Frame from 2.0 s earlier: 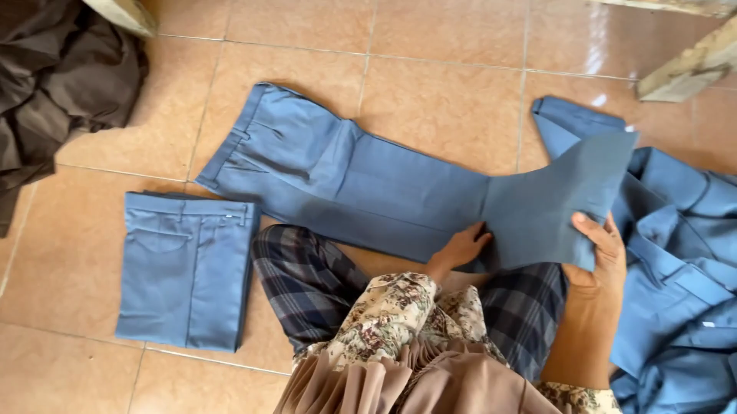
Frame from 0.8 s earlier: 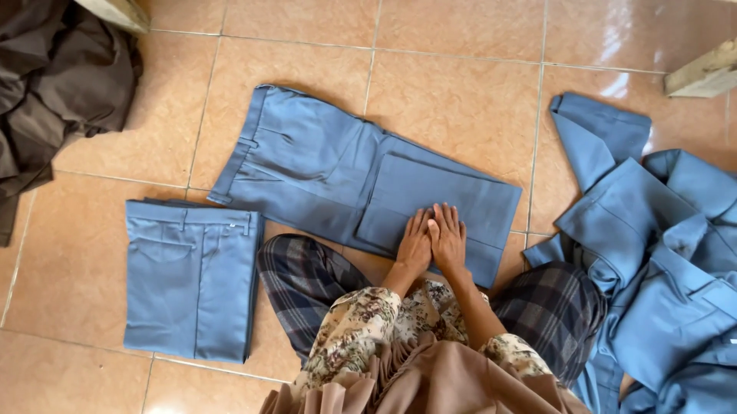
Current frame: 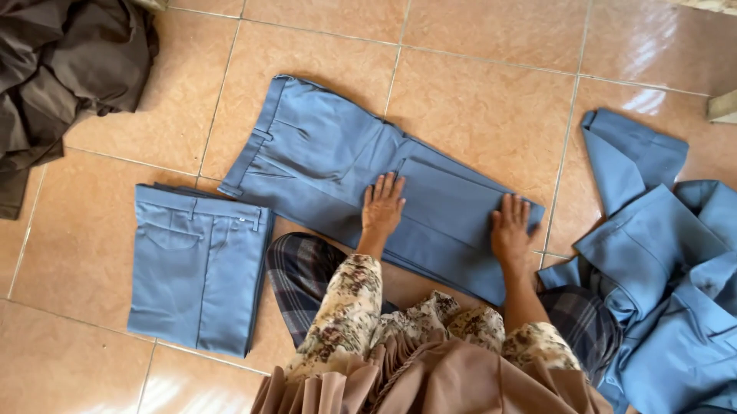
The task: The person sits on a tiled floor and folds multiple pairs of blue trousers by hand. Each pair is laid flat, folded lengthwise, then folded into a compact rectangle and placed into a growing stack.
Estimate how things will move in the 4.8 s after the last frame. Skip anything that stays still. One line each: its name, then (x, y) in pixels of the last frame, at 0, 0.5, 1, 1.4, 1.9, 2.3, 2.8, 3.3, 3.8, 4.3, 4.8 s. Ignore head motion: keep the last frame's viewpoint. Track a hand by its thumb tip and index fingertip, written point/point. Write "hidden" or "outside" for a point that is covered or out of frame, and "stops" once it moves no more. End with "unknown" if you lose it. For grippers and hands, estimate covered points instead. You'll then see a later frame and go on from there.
blue trousers: (378, 186) (380, 185) (375, 186) (374, 188) (459, 219) (428, 203) (443, 204) (442, 208) (431, 209) stops
left hand: (402, 200)/(400, 178) (397, 229)/(389, 206) (383, 225)/(378, 212) (387, 233)/(386, 215) (480, 308)/(484, 266) (467, 278)/(459, 280) (458, 263)/(464, 259) (368, 222)/(365, 204) (399, 218)/(389, 197) (390, 217)/(390, 194) (389, 216)/(390, 192)
right hand: (495, 213)/(507, 194) (529, 256)/(539, 251) (510, 258)/(525, 248) (526, 258)/(526, 251) (557, 232)/(574, 227) (450, 232)/(466, 212) (475, 249)/(482, 223) (473, 251)/(475, 234) (414, 233)/(421, 211) (486, 206)/(506, 189) (478, 183)/(485, 164)

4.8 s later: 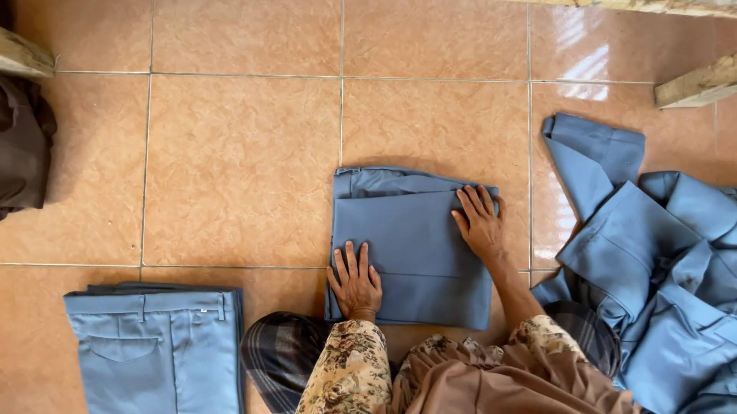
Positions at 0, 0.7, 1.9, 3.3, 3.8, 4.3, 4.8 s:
blue trousers: (412, 246) (414, 248) (412, 248) (393, 259) (390, 247) (421, 222) (406, 249)
left hand: (369, 267)/(365, 242) (370, 267)/(365, 243) (371, 267)/(365, 243) (365, 326)/(360, 310) (459, 309)/(426, 257) (413, 301)/(397, 297) (389, 334)/(370, 313)
right hand: (453, 210)/(457, 190) (494, 230)/(487, 215) (463, 260)/(474, 240) (434, 330)/(437, 292) (423, 317)/(424, 293) (443, 304)/(436, 295) (483, 242)/(478, 241)

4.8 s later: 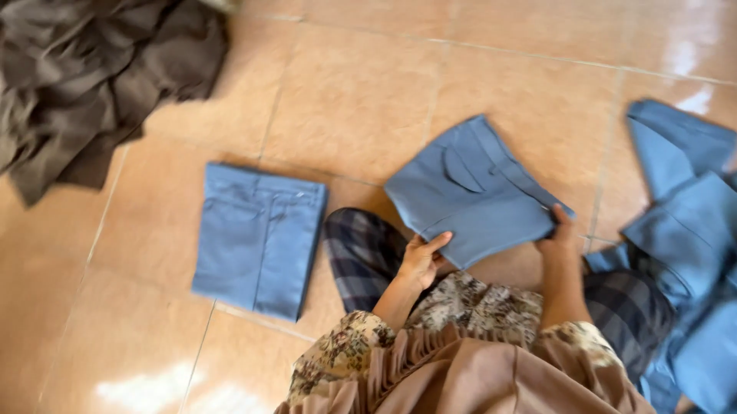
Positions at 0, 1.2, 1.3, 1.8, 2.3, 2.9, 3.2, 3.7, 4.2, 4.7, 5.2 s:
blue trousers: (474, 195) (257, 237) (259, 238) (262, 241) (249, 245) (254, 241) stops
left hand: (453, 232)/(436, 223) (261, 309)/(243, 308) (261, 312)/(243, 312) (265, 313)/(241, 319) (249, 305)/(211, 308) (294, 211)/(262, 199) (328, 191)/(301, 173) (410, 177)/(393, 153) (514, 198)/(509, 172) (667, 296)/(692, 267) outside
right hand: (550, 199)/(545, 203) (293, 201)/(303, 179) (294, 203)/(305, 180) (309, 204)/(315, 184) (298, 212)/(288, 189) (329, 198)/(325, 172) (367, 184)/(368, 158) (451, 181)/(467, 157) (559, 217)/(588, 204) (674, 305)/(720, 306) outside

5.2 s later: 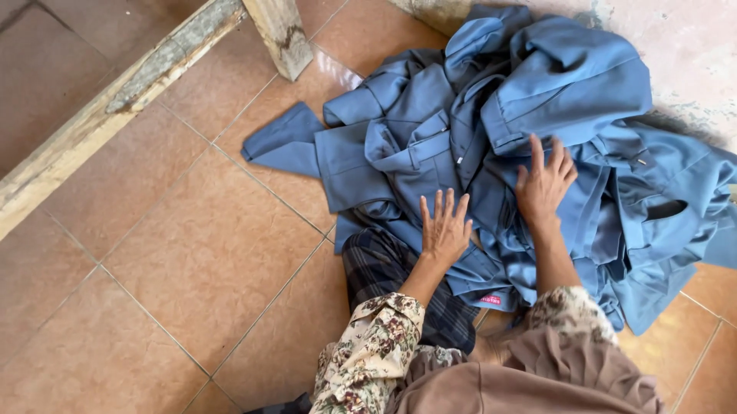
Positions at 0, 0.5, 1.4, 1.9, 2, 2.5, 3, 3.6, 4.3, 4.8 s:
blue trousers: (570, 86) (516, 114) (452, 146) (432, 189) (421, 194) (415, 203) (403, 205) (388, 206) (305, 229) (250, 290)
left hand: (470, 222)/(466, 195) (418, 211)/(411, 201) (351, 258)/(356, 246) (245, 218)/(248, 217) (243, 226)/(241, 223) (300, 306)/(296, 274) (278, 310)/(267, 293) (231, 288)/(223, 282) outside/(141, 411) outside
right hand: (520, 171)/(532, 138) (423, 182)/(424, 176) (362, 54)/(384, 60) (278, 170)/(265, 153) (263, 214)/(254, 203) (304, 283)/(306, 289) (417, 235)/(417, 240) (403, 240)/(408, 240) (285, 274)/(286, 273) (230, 357)/(236, 356)

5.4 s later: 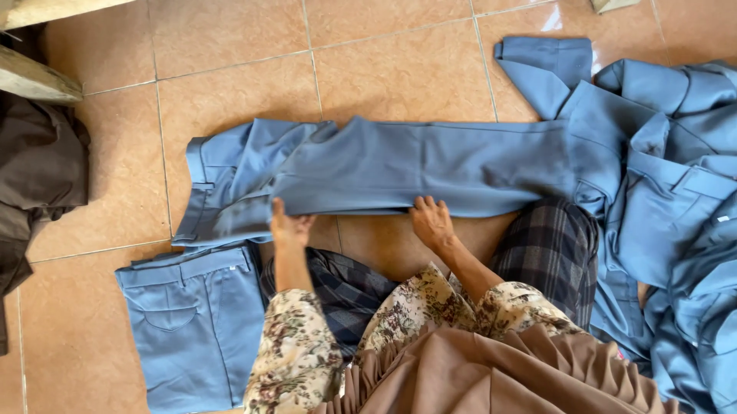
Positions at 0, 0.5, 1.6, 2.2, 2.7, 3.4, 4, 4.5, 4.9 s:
blue trousers: (374, 173) (322, 187) (326, 186) (328, 182) (327, 180) (323, 180) (323, 189) (394, 170) (362, 172)
left hand: (268, 197)/(281, 214) (207, 223)/(209, 246) (338, 147)/(335, 144) (348, 144)/(341, 121) (353, 162)/(342, 145) (347, 171)/(335, 154) (362, 206)/(351, 191) (466, 190)/(455, 178) (421, 173)/(431, 176)
right hand: (416, 214)/(416, 216) (406, 225)/(399, 217) (479, 136)/(485, 133) (479, 141)/(487, 120) (462, 157)/(474, 140) (460, 151)/(466, 132) (470, 184)/(487, 178) (594, 128)/(592, 106) (441, 154)/(465, 136)

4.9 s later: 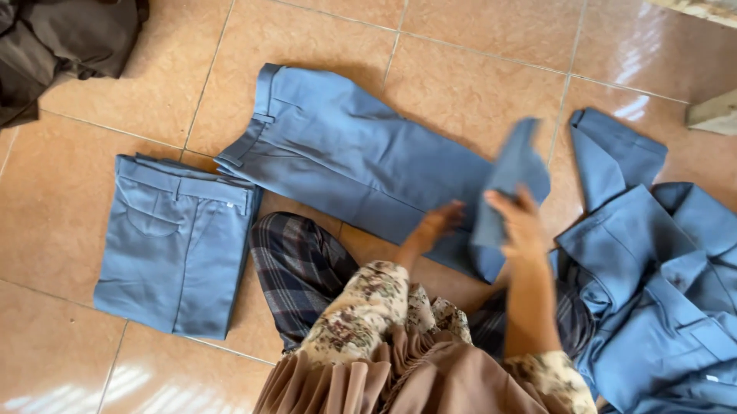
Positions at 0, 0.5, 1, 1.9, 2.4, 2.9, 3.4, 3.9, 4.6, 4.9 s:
blue trousers: (397, 173) (382, 169) (380, 168) (383, 174) (406, 177) (432, 196) (413, 192) (416, 193) (415, 197) (414, 203)
left hand: (452, 199)/(459, 207) (392, 206)/(383, 186) (422, 195)/(424, 172) (406, 212)/(403, 186) (399, 231)/(406, 207) (465, 280)/(457, 258) (434, 279)/(426, 296) (343, 188)/(331, 191) (352, 212)/(333, 199) (370, 207)/(347, 199)
right hand: (484, 193)/(512, 186) (484, 207)/(493, 197) (464, 208)/(477, 190) (512, 232)/(530, 228) (546, 237)/(556, 224) (482, 227)/(487, 182) (404, 243)/(414, 214) (400, 244)/(411, 215) (393, 278)/(407, 240) (406, 278)/(421, 238)

